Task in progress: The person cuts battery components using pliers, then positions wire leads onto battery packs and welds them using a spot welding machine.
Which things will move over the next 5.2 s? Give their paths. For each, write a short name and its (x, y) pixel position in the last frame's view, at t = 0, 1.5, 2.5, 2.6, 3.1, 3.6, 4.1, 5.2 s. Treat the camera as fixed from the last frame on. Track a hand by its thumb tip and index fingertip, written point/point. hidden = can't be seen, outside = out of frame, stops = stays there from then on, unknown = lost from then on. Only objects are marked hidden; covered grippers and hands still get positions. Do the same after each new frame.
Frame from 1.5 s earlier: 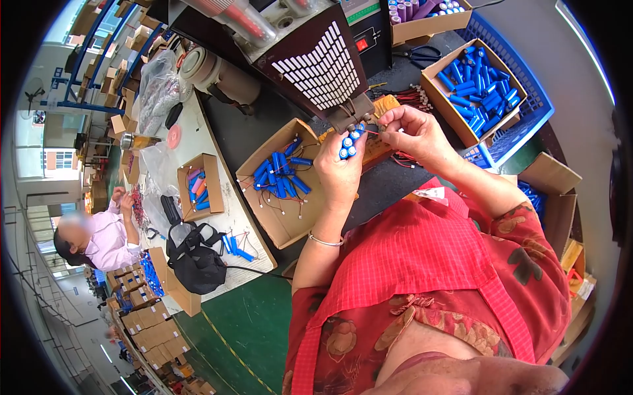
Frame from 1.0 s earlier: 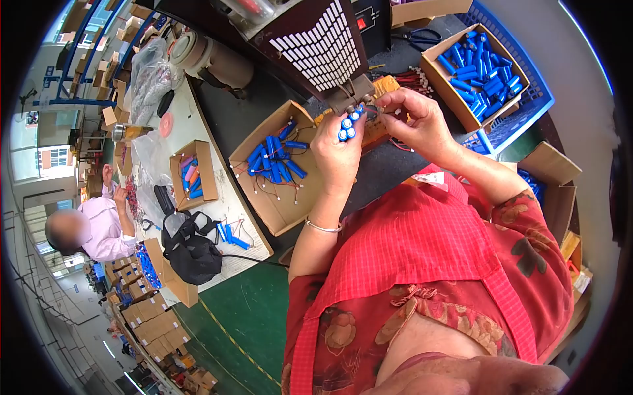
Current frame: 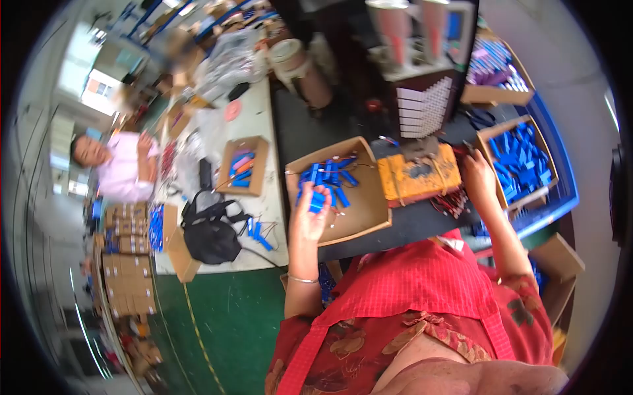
bunch of blue batteries: (316, 199) (318, 199) (316, 195) (318, 196) (317, 193) (316, 194) (146, 233) (339, 203)
red and black wire lead: hidden hidden (329, 213) (329, 210) (326, 227) (327, 238) hidden (326, 229)
left hand: (307, 187)/(310, 184) (307, 185)/(313, 185) (317, 184)/(318, 184) (319, 186)/(319, 184) (318, 186)/(318, 180) (318, 184)/(317, 181) (140, 224)/(138, 224) (347, 196)/(352, 192)
right hand: (468, 167)/(467, 165) (471, 171)/(472, 161) (366, 215)/(349, 204) (364, 215)/(345, 204) (347, 226)/(340, 223) (344, 236)/(340, 232) (335, 220)/(339, 220) (336, 231)/(336, 228)

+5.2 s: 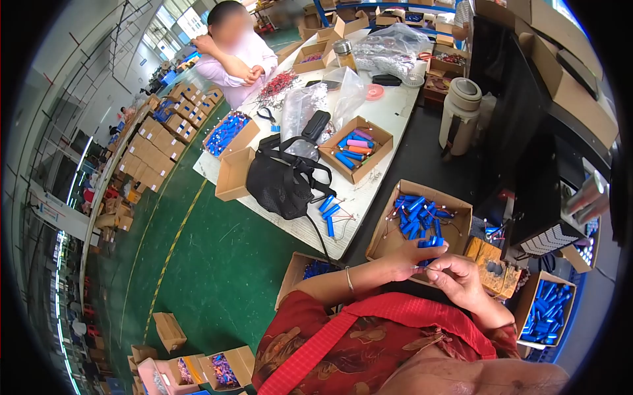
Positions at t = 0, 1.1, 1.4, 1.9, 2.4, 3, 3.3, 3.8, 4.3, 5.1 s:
bunch of blue batteries: (429, 248) (479, 261) (489, 259) (492, 263) (491, 262) (489, 261) (489, 262) (493, 263) (484, 266) (490, 262)
red and black wire lead: (423, 268) (502, 277) (504, 268) (511, 271) (511, 270) (509, 270) (509, 270) (508, 268) (506, 281) (505, 269)
left hand: (442, 248)/(444, 247) (488, 270)/(491, 256) (495, 266)/(499, 253) (500, 271)/(505, 261) (499, 272)/(504, 262) (496, 270)/(499, 261) (497, 271)/(502, 261) (495, 272)/(497, 259) (492, 279)/(490, 272) (496, 269)/(499, 261)
right hand: (430, 275)/(431, 273) (506, 287)/(502, 290) (506, 277)/(503, 278) (508, 284)/(508, 283) (510, 280)/(506, 281) (511, 277)/(507, 280) (510, 277)/(506, 280) (509, 276)/(506, 277) (510, 288)/(505, 289) (505, 276)/(502, 275)

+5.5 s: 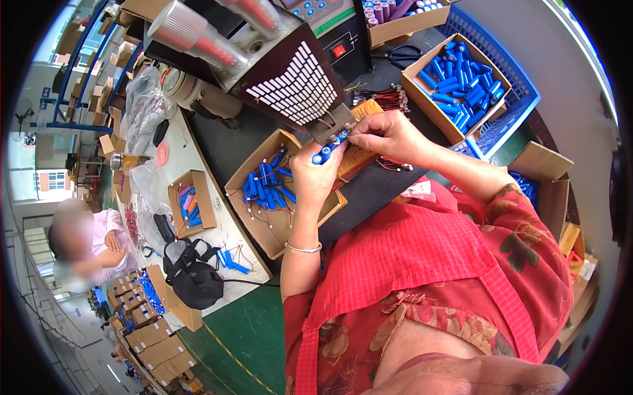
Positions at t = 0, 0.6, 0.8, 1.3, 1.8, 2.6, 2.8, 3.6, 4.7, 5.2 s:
bunch of blue batteries: (327, 149) (256, 197) (262, 197) (356, 169) (349, 173) (334, 149) (333, 149) (334, 149) (337, 163) (327, 168)
red and black wire lead: hidden hidden hidden (409, 98) (405, 125) (382, 116) (381, 114) (385, 118) (375, 126) (377, 162)
left hand: (343, 145)/(339, 136) (264, 188)/(260, 182) (271, 189)/(264, 180) (378, 165)/(375, 150) (370, 168)/(365, 153) (349, 141)/(337, 131) (349, 139)/(336, 128) (350, 140)/(336, 130) (353, 156)/(342, 150) (345, 170)/(340, 156)
right hand: (356, 141)/(354, 140) (409, 131)/(406, 127) (410, 131)/(410, 127) (419, 102)/(419, 99) (409, 131)/(413, 128) (358, 128)/(355, 127) (357, 124)/(353, 123) (357, 132)/(356, 130) (381, 127)/(375, 104) (386, 165)/(378, 160)

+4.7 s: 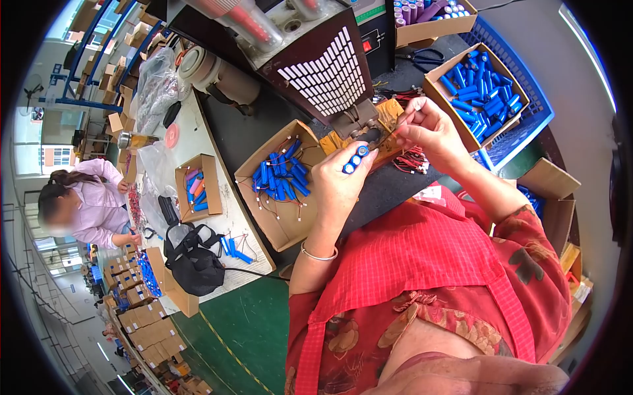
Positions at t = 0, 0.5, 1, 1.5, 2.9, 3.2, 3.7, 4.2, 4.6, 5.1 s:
bunch of blue batteries: (355, 160) (346, 164) (349, 146) (349, 146) (351, 148) (352, 146) (352, 146) (350, 147) (350, 144) (284, 164)
red and black wire lead: (398, 126) (398, 163) (377, 134) (377, 134) hidden hidden hidden hidden hidden hidden
red and black wire lead: hidden hidden hidden hidden (397, 137) (391, 133) (390, 131) (375, 135) (374, 134) (315, 146)
left hand: (373, 155)/(362, 147) (364, 167)/(360, 153) (362, 144)/(357, 141) (364, 142)/(361, 140) (366, 143)/(358, 132) (367, 142)/(359, 130) (367, 141)/(357, 129) (362, 145)/(358, 140) (363, 141)/(361, 137) (299, 160)/(285, 145)
right hand: (404, 128)/(399, 105) (406, 167)/(398, 161) (386, 143)/(379, 134) (385, 143)/(377, 134) (414, 146)/(418, 144) (407, 143)/(410, 144) (406, 138)/(407, 139) (382, 141)/(383, 143) (380, 142)/(377, 137) (433, 115)/(430, 110)

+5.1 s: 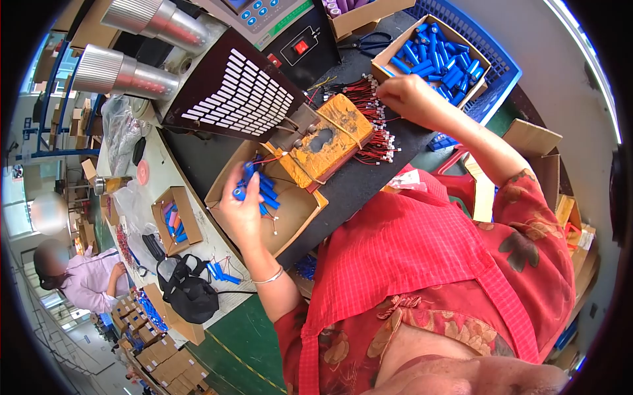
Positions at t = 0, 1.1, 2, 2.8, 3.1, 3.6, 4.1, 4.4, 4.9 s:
bunch of blue batteries: (243, 184) (311, 139) (310, 139) (310, 140) (310, 140) hidden hidden hidden hidden
red and black wire lead: hidden (339, 130) (334, 129) (319, 129) (319, 128) hidden hidden hidden hidden
bunch of blue batteries: hidden hidden hidden hidden hidden hidden (424, 67) (439, 136) (419, 146)
left hand: (256, 177)/(241, 164) (318, 143)/(308, 133) (317, 146)/(308, 136) (313, 147)/(306, 136) (313, 146)/(305, 140) (261, 194)/(250, 186) (411, 146)/(417, 141) (442, 134)/(449, 129) (435, 146)/(434, 144)
right hand: (385, 101)/(382, 96) (356, 135)/(360, 135) (350, 128)/(351, 130) (325, 138)/(326, 141) (323, 137)/(326, 139) (436, 74)/(424, 61) (424, 77)/(415, 68) (451, 134)/(433, 124) (410, 59)/(406, 53)

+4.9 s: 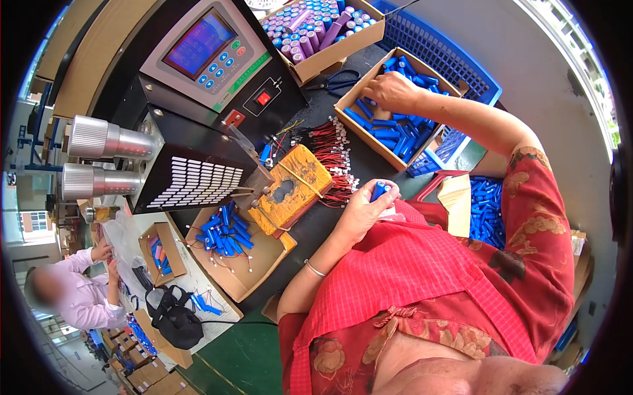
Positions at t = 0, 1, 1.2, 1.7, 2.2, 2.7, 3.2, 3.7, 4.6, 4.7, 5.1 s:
bunch of blue batteries: (379, 192) (373, 182) (369, 172) (366, 191) (363, 193) (361, 192) (360, 226) (357, 257) (286, 235) (285, 237) (285, 248)
red and black wire lead: hidden hidden hidden hidden hidden hidden hidden hidden (337, 223) (334, 222) (311, 241)
left hand: (394, 191)/(394, 188) (367, 172)/(372, 163) (370, 173)/(372, 160) (376, 183)/(376, 176) (374, 188)/(370, 181) (364, 185)/(364, 177) (368, 221)/(369, 204) (372, 270)/(374, 253) (302, 232)/(294, 215) (304, 238)/(297, 220) (306, 245)/(300, 232)
right hand: (376, 97)/(372, 90) (389, 203)/(375, 185) (373, 187)/(364, 166) (371, 94)/(373, 90) (370, 113)/(361, 107) (368, 105)/(367, 100) (367, 223)/(360, 213) (353, 157)/(353, 157) (359, 236)/(359, 231) (356, 235)/(337, 215) (310, 234)/(304, 242)

